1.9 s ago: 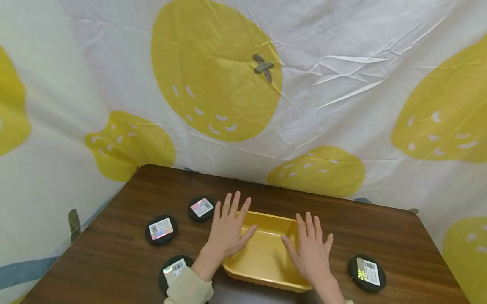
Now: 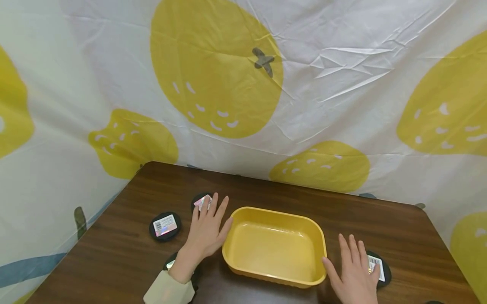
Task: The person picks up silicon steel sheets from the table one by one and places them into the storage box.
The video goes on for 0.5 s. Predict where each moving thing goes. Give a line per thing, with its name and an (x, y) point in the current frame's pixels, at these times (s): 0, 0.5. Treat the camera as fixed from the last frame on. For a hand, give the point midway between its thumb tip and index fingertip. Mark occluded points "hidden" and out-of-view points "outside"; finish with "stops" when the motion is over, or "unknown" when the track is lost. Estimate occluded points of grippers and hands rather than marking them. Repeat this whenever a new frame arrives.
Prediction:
right hand: (321, 238) (332, 245)

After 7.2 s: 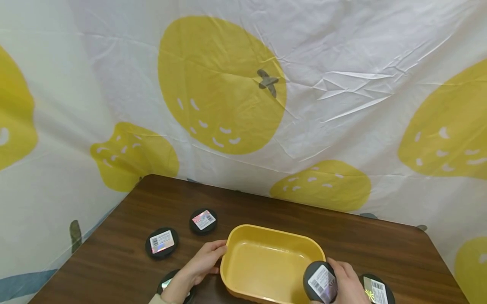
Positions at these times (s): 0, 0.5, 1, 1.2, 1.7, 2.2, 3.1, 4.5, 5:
black round disc with barcode label: (320, 282) (313, 276) (307, 269) (305, 268) (301, 267) (297, 267) (293, 271) (289, 278) (288, 279)
right hand: (310, 271) (302, 266) (297, 260) (296, 260) (292, 259) (289, 260) (285, 264) (280, 270) (280, 272)

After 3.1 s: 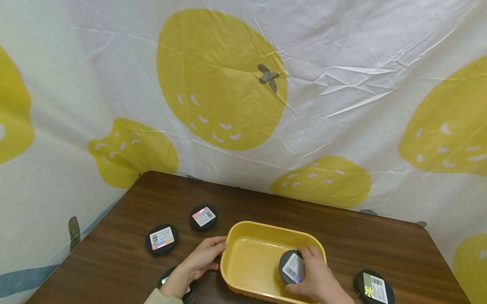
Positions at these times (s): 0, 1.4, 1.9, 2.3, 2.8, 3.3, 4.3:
right hand: (285, 260) (280, 266) (280, 268) (281, 268) (281, 267) (285, 255) (302, 249)

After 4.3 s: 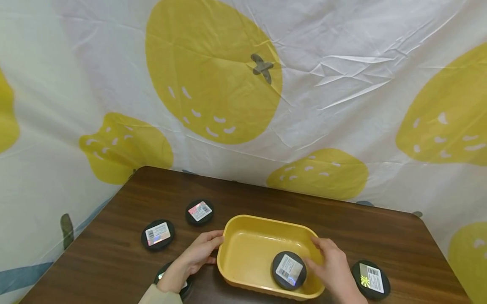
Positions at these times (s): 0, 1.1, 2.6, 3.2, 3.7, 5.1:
right hand: (299, 242) (312, 241) (328, 243) (338, 246) (342, 248) unknown

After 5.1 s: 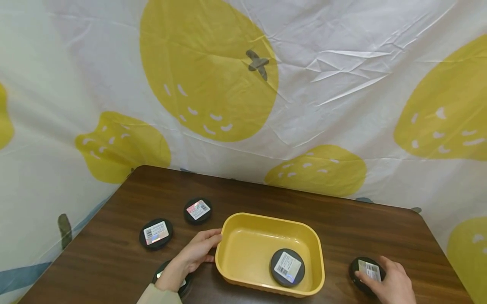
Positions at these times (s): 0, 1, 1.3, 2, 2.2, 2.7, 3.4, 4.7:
black round disc with holographic starburst label: (368, 274) (368, 275) (368, 274) (368, 274) (368, 274) (368, 270) (366, 264) (350, 252)

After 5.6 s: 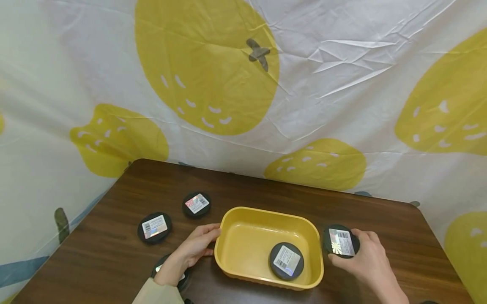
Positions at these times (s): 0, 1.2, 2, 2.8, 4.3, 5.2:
black round disc with holographic starburst label: (341, 242) (326, 239) (319, 240) (311, 240) (302, 243) (294, 245)
right hand: (331, 238) (317, 235) (311, 235) (303, 236) (295, 237) (288, 239)

